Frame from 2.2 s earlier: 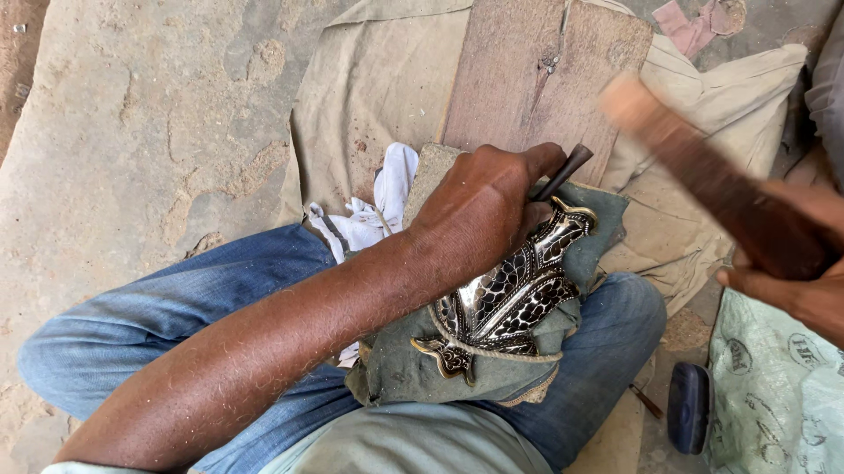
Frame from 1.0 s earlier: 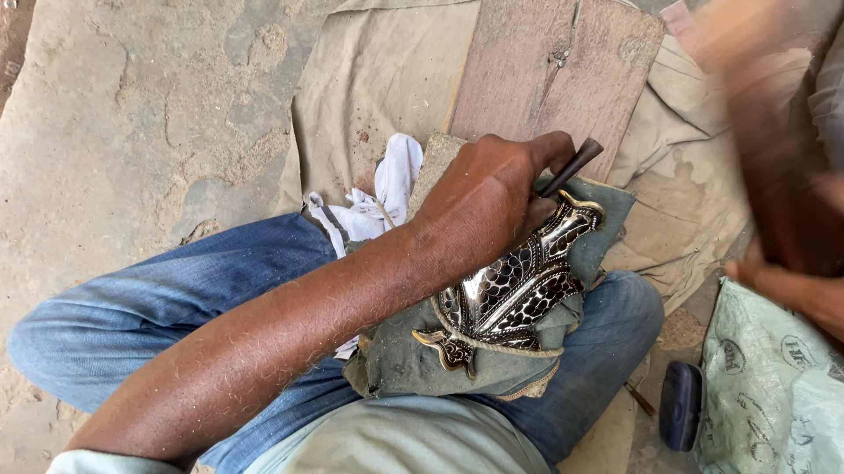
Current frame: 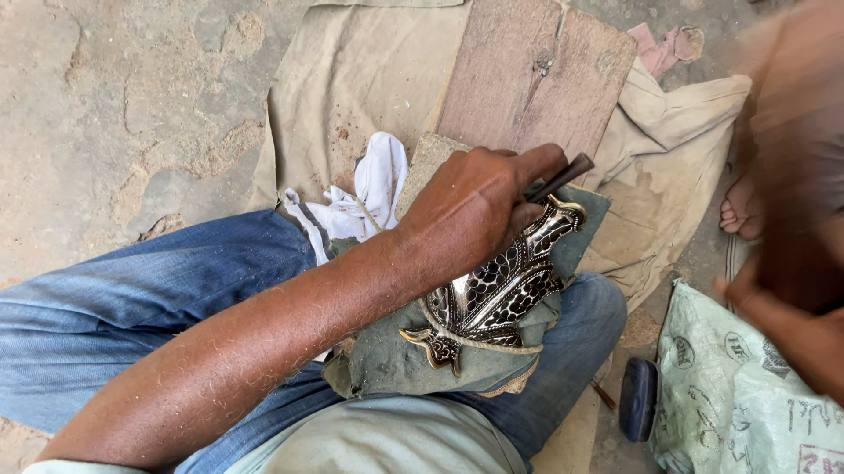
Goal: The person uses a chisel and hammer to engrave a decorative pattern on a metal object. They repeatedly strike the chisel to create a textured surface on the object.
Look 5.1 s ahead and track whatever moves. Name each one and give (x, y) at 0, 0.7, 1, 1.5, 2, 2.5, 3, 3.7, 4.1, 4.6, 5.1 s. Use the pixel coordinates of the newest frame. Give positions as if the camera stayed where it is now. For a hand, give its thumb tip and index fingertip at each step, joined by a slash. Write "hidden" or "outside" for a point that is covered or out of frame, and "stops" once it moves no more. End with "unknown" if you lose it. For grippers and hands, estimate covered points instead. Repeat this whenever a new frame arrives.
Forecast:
metal chisel: (561, 178) (543, 169) (576, 177) (587, 212) (583, 204) (586, 211) (589, 210) (588, 207) (589, 202) (597, 214) (597, 233)
wooden mallet stick: (795, 178) (662, 332) (792, 385) (817, 306) (818, 217) (715, 255) (806, 250) (715, 253) (826, 309) (828, 251) (766, 270)
left hand: (544, 213)/(555, 170) (540, 215)/(549, 172) (555, 220)/(580, 166) (560, 244)/(597, 193) (570, 240)/(602, 185) (569, 247)/(603, 195) (560, 243)/(597, 191) (564, 240)/(600, 191) (566, 237)/(602, 184) (571, 249)/(616, 195) (564, 264)/(618, 207)
right hand: (722, 284)/(746, 258) (618, 366)/(637, 337) (741, 368)/(765, 309) (728, 338)/(769, 307) (735, 323)/(751, 289) (727, 329)/(740, 294) (731, 323)/(751, 293) (728, 318)/(748, 299) (756, 314)/(780, 305) (754, 337)/(783, 322) (717, 360)/(743, 331)

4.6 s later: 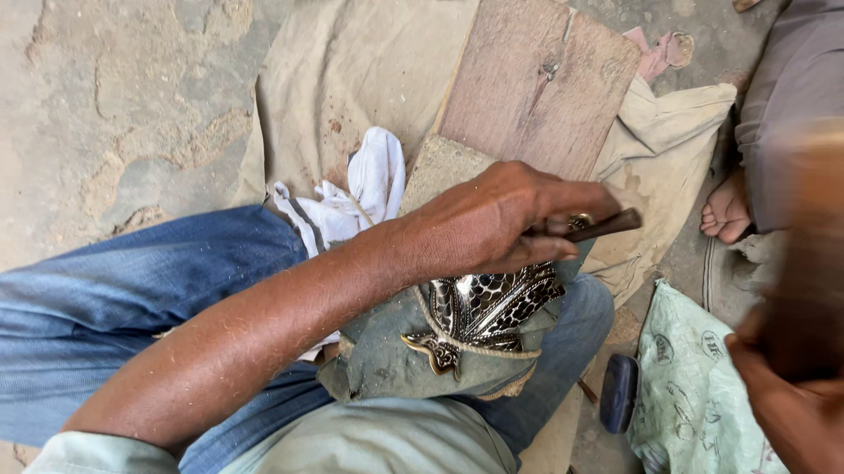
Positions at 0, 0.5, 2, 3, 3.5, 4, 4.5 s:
metal chisel: (604, 226) (600, 244) (600, 245) (602, 239) stops
wooden mallet stick: (807, 263) (748, 278) (765, 282) (757, 278) (708, 294) (741, 270) (761, 267)
left hand: (576, 259)/(624, 209) (567, 273)/(622, 219) (567, 273)/(614, 226) (581, 269)/(629, 214) (569, 268)/(614, 215) (572, 272)/(607, 223) (571, 269)/(607, 223)
right hand: (734, 342)/(763, 328) (699, 363)/(725, 336) (703, 348)/(717, 337) (697, 355)/(717, 343) (706, 350)/(727, 342) (722, 352)/(739, 325) (730, 344)/(747, 333)

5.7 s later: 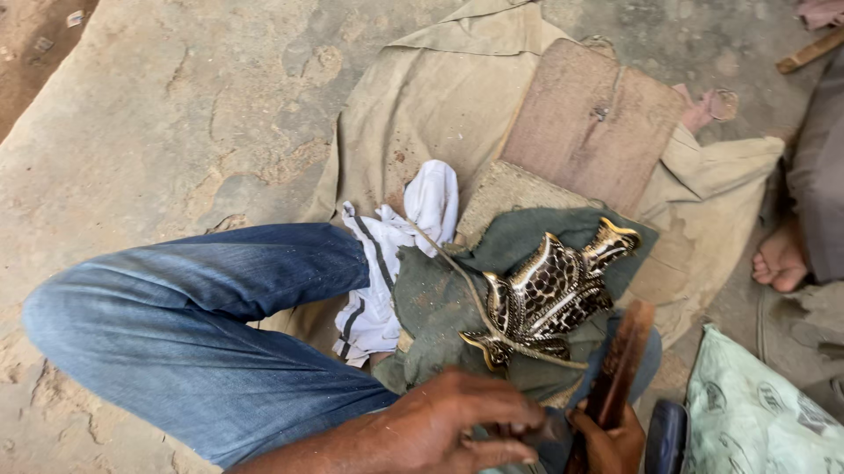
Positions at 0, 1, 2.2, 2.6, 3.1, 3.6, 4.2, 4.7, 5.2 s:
metal chisel: (534, 429) (562, 282) (572, 289) (573, 293) (571, 297) (578, 294) (577, 296) (576, 297) (567, 280)
wooden mallet stick: (611, 384) (761, 432) (741, 318) (769, 323) (705, 343) (791, 327) (816, 341) (749, 357) outside
left hand: (520, 465)/(524, 436) (556, 311)/(575, 268) (560, 317)/(582, 273) (562, 316)/(584, 274) (559, 320)/(583, 281) (563, 318)/(584, 277) (562, 319)/(585, 276) (557, 320)/(580, 278) (555, 305)/(569, 266)
right hand: (570, 408)/(590, 384) (676, 461)/(736, 398) (760, 412)/(752, 351) (755, 390)/(753, 357) (761, 407)/(763, 371) (768, 418)/(768, 364) (772, 410)/(775, 374) (778, 406)/(792, 367) (797, 417)/(823, 428)

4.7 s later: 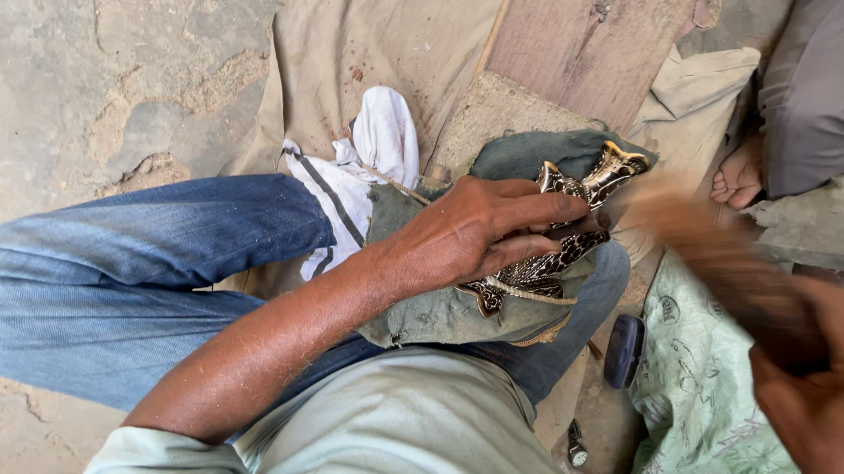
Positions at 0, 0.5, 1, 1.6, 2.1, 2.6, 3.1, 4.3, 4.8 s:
metal chisel: (578, 226) (568, 209) (564, 199) (567, 201) (565, 209) (570, 208) (524, 365) (509, 299) (504, 299)
wooden mallet stick: (728, 274) (823, 342) (758, 218) (695, 222) (643, 212) (786, 182) (725, 294) hidden hidden
left hand: (556, 253)/(583, 206) (554, 237)/(572, 192) (553, 234)/(567, 180) (557, 235)/(572, 188) (559, 237)/(578, 187) (556, 239)/(579, 189) (483, 354)/(528, 337) (504, 290)/(518, 305) (499, 288)/(512, 303)
right hand: (750, 318)/(768, 281) (753, 323)/(774, 331) (745, 302)/(756, 302) (729, 287)/(735, 287) (717, 273)/(724, 247) (713, 289)/(731, 254) (632, 326)/(672, 300) (523, 363)/(541, 345) (520, 357)/(535, 335)

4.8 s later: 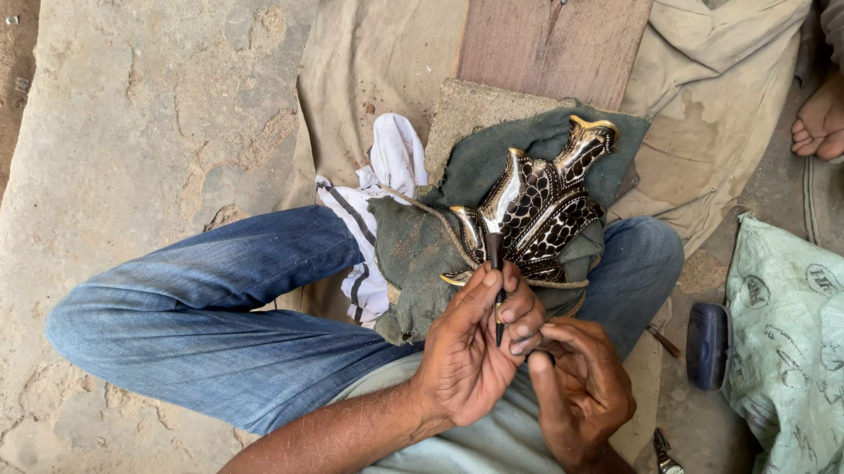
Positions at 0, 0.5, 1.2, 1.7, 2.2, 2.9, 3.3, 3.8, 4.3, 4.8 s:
metal chisel: (497, 284) (495, 284) (498, 286) (509, 205) (522, 116) (591, 126) (589, 123) (591, 127) (592, 129) (584, 133)
wooden mallet stick: hidden hidden hidden (570, 368) (688, 299) (746, 137) (816, 117) (744, 176) (841, 171) (732, 223)
left hand: (490, 275)/(506, 288) (489, 276)/(507, 289) (490, 280)/(506, 292) (534, 438)/(560, 410) (530, 157)/(536, 112) (575, 165)/(621, 99) (566, 161)/(598, 106) (571, 170)/(608, 110) (561, 171)/(598, 113) (576, 175)/(601, 109)
right hand: (539, 347)/(551, 322) (536, 345)/(549, 320) (537, 343)/(545, 323) (589, 324)/(604, 285) (673, 354)/(709, 285) (727, 262)/(771, 179) (745, 258)/(778, 198) (737, 265)/(772, 249) (750, 263)/(782, 220) (686, 280)/(708, 254)

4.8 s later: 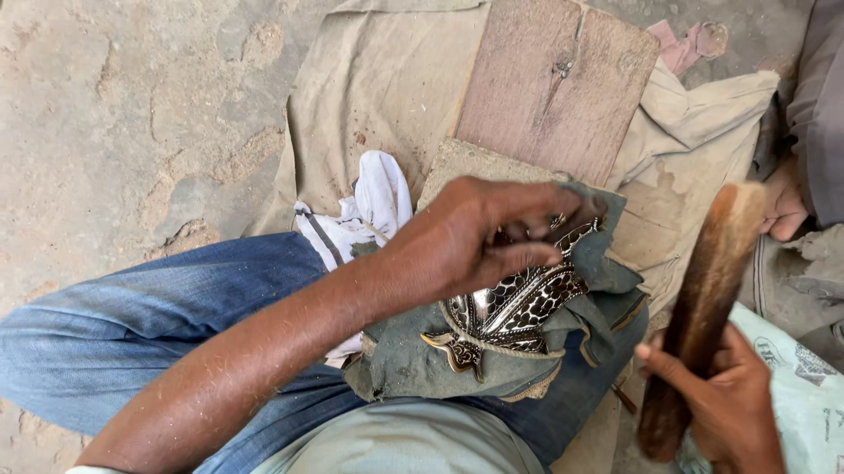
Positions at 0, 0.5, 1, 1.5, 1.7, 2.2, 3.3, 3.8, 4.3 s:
metal chisel: (575, 221) (577, 240) (581, 249) (587, 250) (590, 249) (589, 245) (594, 248) (592, 248) (592, 240)
wooden mallet stick: (700, 320) (782, 348) (781, 227) (685, 254) (680, 248) (763, 213) (739, 273) (730, 278) (776, 262)
left hand: (564, 259)/(593, 202) (560, 277)/(589, 228) (561, 278)/(594, 230) (561, 283)/(592, 235) (568, 281)/(596, 238) (568, 280)/(601, 224) (563, 281)/(595, 236) (568, 283)/(604, 231) (578, 273)/(610, 216)
right hand: (649, 351)/(669, 327) (701, 368)/(743, 317) (758, 291)/(771, 281) (708, 332)/(727, 299) (705, 329)/(727, 289) (709, 316)/(731, 289) (726, 334)/(748, 296) (736, 350)/(749, 354) (742, 351)/(759, 347)

